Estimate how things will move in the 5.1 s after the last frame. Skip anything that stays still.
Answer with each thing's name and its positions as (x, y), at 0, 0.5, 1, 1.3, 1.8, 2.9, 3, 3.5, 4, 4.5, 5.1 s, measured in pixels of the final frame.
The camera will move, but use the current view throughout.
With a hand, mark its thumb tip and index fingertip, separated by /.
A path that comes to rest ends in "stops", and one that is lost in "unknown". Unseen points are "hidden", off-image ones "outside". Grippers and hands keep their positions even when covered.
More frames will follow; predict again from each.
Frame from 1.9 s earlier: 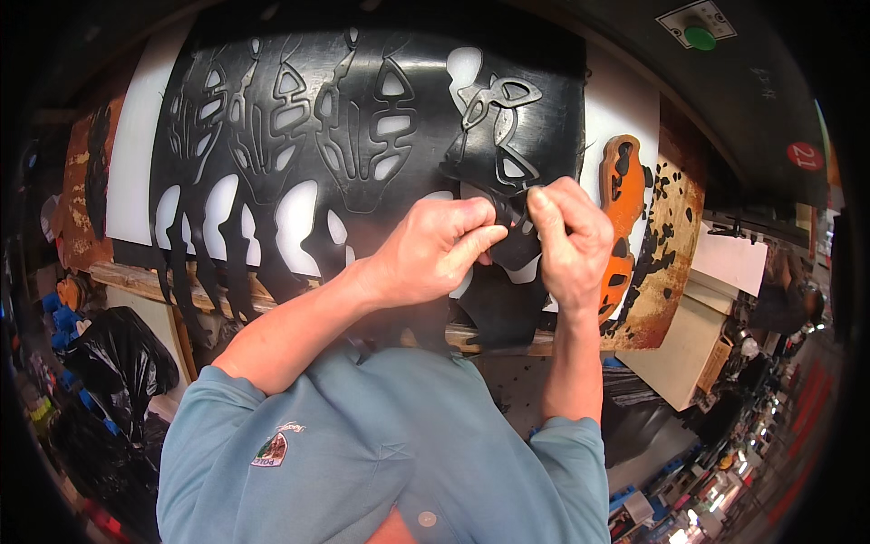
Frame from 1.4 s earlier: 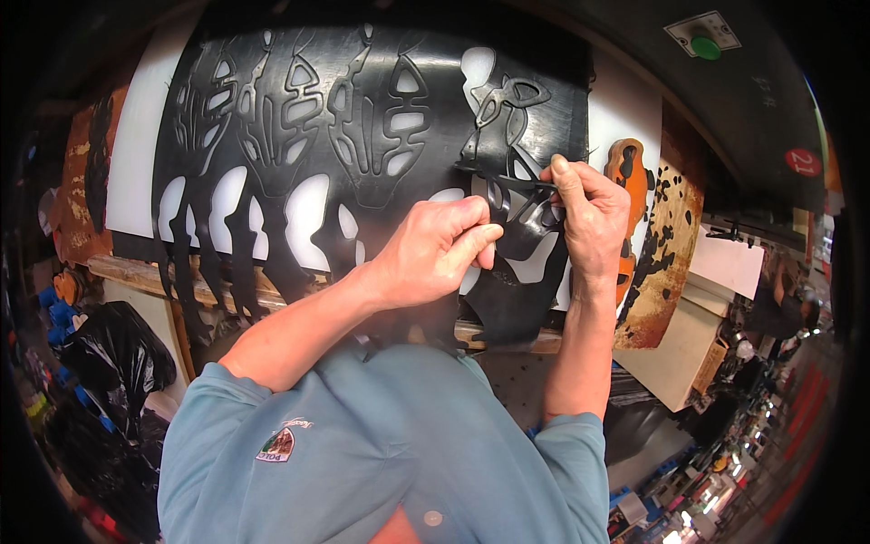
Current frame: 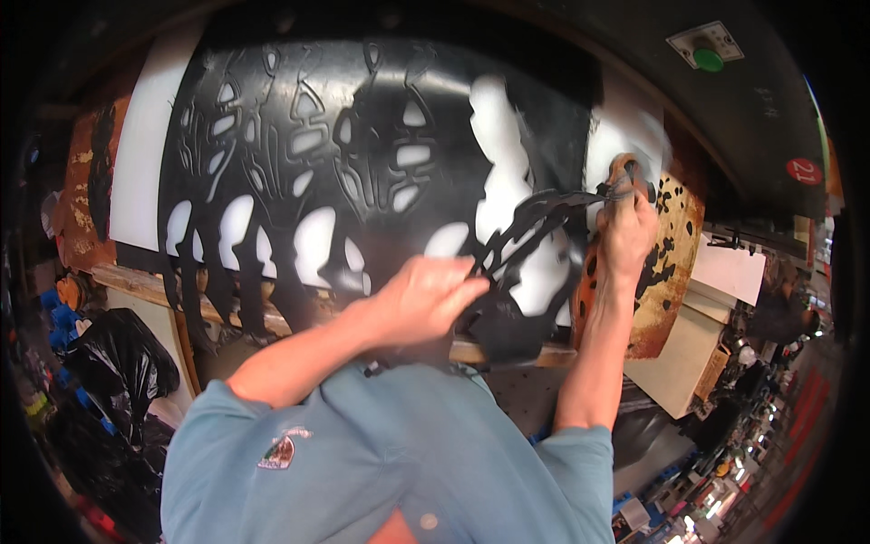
black rubber lattice cutouts: (537, 218) (458, 220) (473, 223) (456, 225) (435, 236) (337, 242) (338, 243) (327, 240) (327, 248) (303, 248) (343, 184)
left hand: (490, 295)/(471, 299) (414, 232)/(432, 258) (436, 268)/(448, 271) (437, 274)/(440, 270) (389, 286)/(384, 287) (327, 274)/(352, 275) (323, 271)/(349, 273) (302, 279)/(333, 283) (316, 299)/(337, 317) (277, 292)/(285, 309) (301, 254)/(336, 231)
right hand: (619, 168)/(598, 194) (571, 168)/(568, 164) (443, 273)/(481, 264) (446, 266)/(474, 265) (505, 245)/(497, 291) (379, 310)/(380, 295) (388, 311)/(389, 300) (537, 258)/(551, 227) (377, 309)/(373, 285) (636, 225)/(651, 216) (412, 188)/(380, 143)

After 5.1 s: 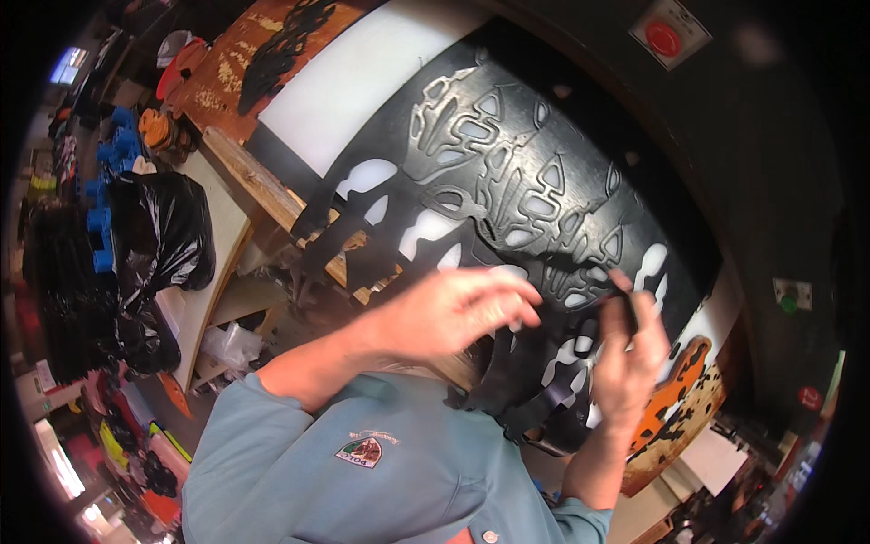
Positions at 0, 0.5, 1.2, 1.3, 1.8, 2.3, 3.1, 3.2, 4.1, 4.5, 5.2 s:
large black rubber sheet: (517, 218) (517, 218) (492, 207) (491, 199) stops
black rubber lattice cutouts: (564, 269) (517, 77) (489, 131) (490, 123) (500, 117) (502, 120) (480, 114) (474, 114) (635, 175) (647, 168) (480, 159)
black rubber lattice piece: (459, 125) (459, 125) (459, 117) (473, 115) (486, 110) (481, 105) (465, 103) (462, 106) hidden hidden hidden
black rubber scrap strip: hidden hidden hidden hidden hidden hidden hidden hidden (444, 62) (436, 56) (501, 47)
left hand: (514, 303)/(533, 297) (385, 142)/(370, 111) (403, 131)/(404, 125) (380, 108)/(379, 93) (465, 116)/(453, 142) (464, 124)/(462, 125) (456, 134)/(456, 139) (451, 131)/(447, 139) (391, 92)/(398, 111) (381, 85)/(387, 97) (512, 53)/(498, 57)
right hand: (609, 306)/(614, 266) (499, 132)/(454, 74) (458, 158)/(462, 134) (488, 138)/(482, 142) (515, 128)/(495, 145) (522, 139)/(499, 134) (478, 139)/(466, 139) (464, 143)/(461, 136) (702, 223)/(688, 207) (710, 225)/(697, 213) (442, 199)/(446, 188)

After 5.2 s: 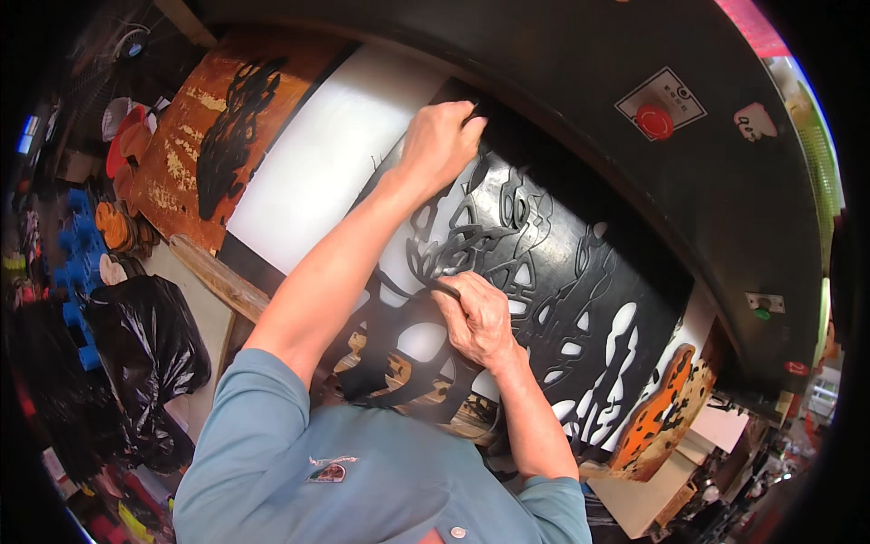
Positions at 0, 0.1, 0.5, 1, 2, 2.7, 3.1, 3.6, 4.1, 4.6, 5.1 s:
large black rubber sheet: (514, 272) (514, 272) (514, 272) (514, 272) (514, 272) (485, 304) stops
black rubber lattice cutouts: (465, 249) (460, 249) (448, 247) (448, 247) (642, 288) (524, 285) (527, 280) (535, 276) (529, 281) (525, 277) (520, 277)
black rubber lattice piece: (493, 291) (493, 291) (493, 291) (493, 291) (493, 291) (484, 285) (503, 285) (514, 282) (512, 286) (510, 283) (504, 282)
black rubber scrap strip: (476, 129) (483, 138) (404, 156) (410, 186) stops
left hand: (480, 120)/(465, 123) (476, 142)/(480, 130) (474, 156)/(467, 145) (498, 148)/(486, 131) (432, 323)/(436, 299) (445, 318)/(455, 344) (437, 332)/(442, 328) (523, 310)/(496, 299) (505, 305)/(487, 311) (474, 297)/(470, 309) (507, 305)/(495, 318)
right hand: (435, 295)/(437, 286) (434, 294)/(437, 285) (430, 288)/(434, 280) (428, 284)/(434, 277) (599, 322)/(602, 309) (498, 344)/(500, 318) (531, 319)/(524, 314) (546, 303)/(534, 324) (535, 307)/(517, 305) (541, 302)/(520, 299) (527, 304)/(511, 296)

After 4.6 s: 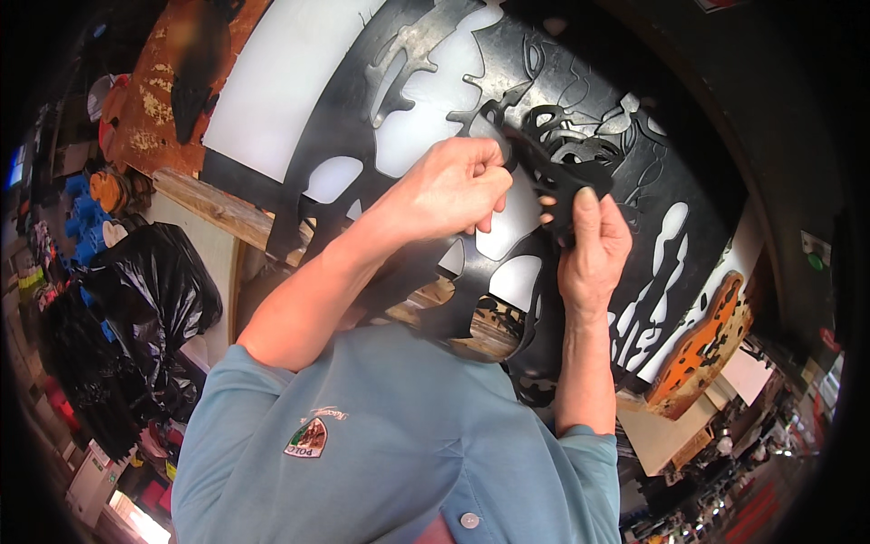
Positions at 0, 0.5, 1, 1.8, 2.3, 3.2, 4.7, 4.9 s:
large black rubber sheet: (510, 184) (510, 184) (510, 184) (510, 184) (510, 184) (561, 218) (552, 201) (552, 201)
black rubber lattice cutouts: (564, 156) (558, 155) (689, 181) (743, 287) (645, 240) (629, 244) (643, 227) (634, 224)
black rubber lattice piece: (613, 232) (613, 232) (613, 232) (613, 232) (613, 232) (617, 247) (651, 230) (642, 231)
black rubber scrap strip: hidden hidden (494, 80) (466, 72) (509, 71) stops
left hand: (500, 180)/(495, 197) (542, 190)/(527, 209) (421, 129)/(407, 163) (387, 120)/(390, 124) (520, 245)/(508, 207) (568, 244)/(567, 255) (589, 256)/(579, 242) (563, 229)/(548, 221)
right hand: (586, 187)/(557, 184) (569, 189)/(546, 179) (744, 225)/(732, 213) (773, 329)/(769, 316) (585, 286)/(601, 271) (531, 308)/(582, 285) (618, 280)/(615, 249) (631, 277)/(619, 257)

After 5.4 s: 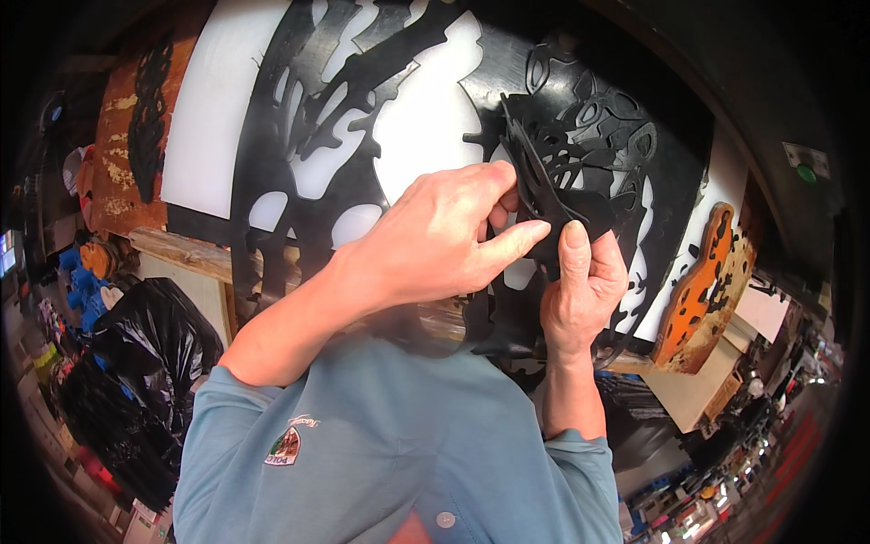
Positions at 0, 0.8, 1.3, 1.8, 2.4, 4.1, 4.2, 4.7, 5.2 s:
large black rubber sheet: (469, 184) (469, 184) (469, 184) (469, 184) (469, 184) (469, 184) (469, 184) (469, 184) (483, 167)
black rubber lattice cutouts: (571, 177) (744, 246) (689, 246) (569, 223) (323, 331) (155, 113) (157, 107) (142, 119) (142, 119)
black rubber scrap strip: hidden (461, 66) (469, 65) (469, 65) (469, 65) (469, 65) (469, 65) (469, 65) (476, 121)
left hand: (525, 236)/(490, 217) (357, 112)/(366, 123) (459, 196)/(473, 191) (478, 271)/(502, 285) (245, 374)/(290, 307) (145, 141)/(158, 133) (146, 147)/(159, 142) (271, 81)/(272, 51) (445, 144)/(428, 78)
right hand: (568, 225)/(556, 217) (777, 308)/(774, 292) (695, 265)/(701, 251) (488, 327)/(484, 299) (588, 207)/(584, 203) (615, 197)/(616, 190) (612, 198)/(613, 190) (585, 199)/(609, 176) (517, 268)/(568, 239)

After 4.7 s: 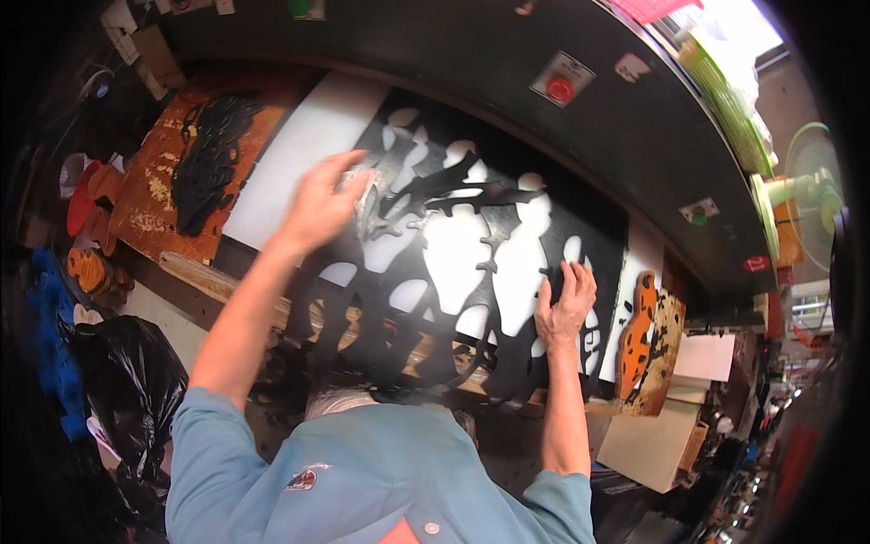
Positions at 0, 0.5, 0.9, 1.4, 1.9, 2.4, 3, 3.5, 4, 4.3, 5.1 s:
large black rubber sheet: (469, 252) (478, 265) (495, 265) (502, 268) (502, 268) (502, 268) (502, 268) (493, 276) (485, 257) (492, 249) (500, 237)
orange cutting die: (636, 336) (636, 336) (632, 323) (645, 338) (657, 339) (624, 313) (626, 310) (635, 319) (586, 280) (593, 280) (447, 192)
black rubber scrap strip: (489, 197) (481, 234) (464, 286) hidden hidden hidden hidden hidden hidden hidden hidden
left hand: (358, 176)/(355, 153) (456, 249)/(451, 201) (431, 296)/(435, 244) (471, 251)/(482, 218) (470, 252)/(481, 221) (474, 253)/(483, 224) (474, 251)/(486, 223) (483, 257)/(492, 227) (512, 388)/(516, 361) (418, 236)/(422, 195) (394, 233)/(400, 185)
right hand: (547, 286)/(562, 267) (504, 338)/(538, 313) (603, 362)/(641, 346) (640, 362)/(652, 333) (680, 367)/(667, 323) (606, 338)/(631, 326) (599, 346)/(637, 332) (617, 344)/(638, 321) (560, 335)/(595, 296) (572, 338)/(602, 296) (425, 269)/(456, 212)

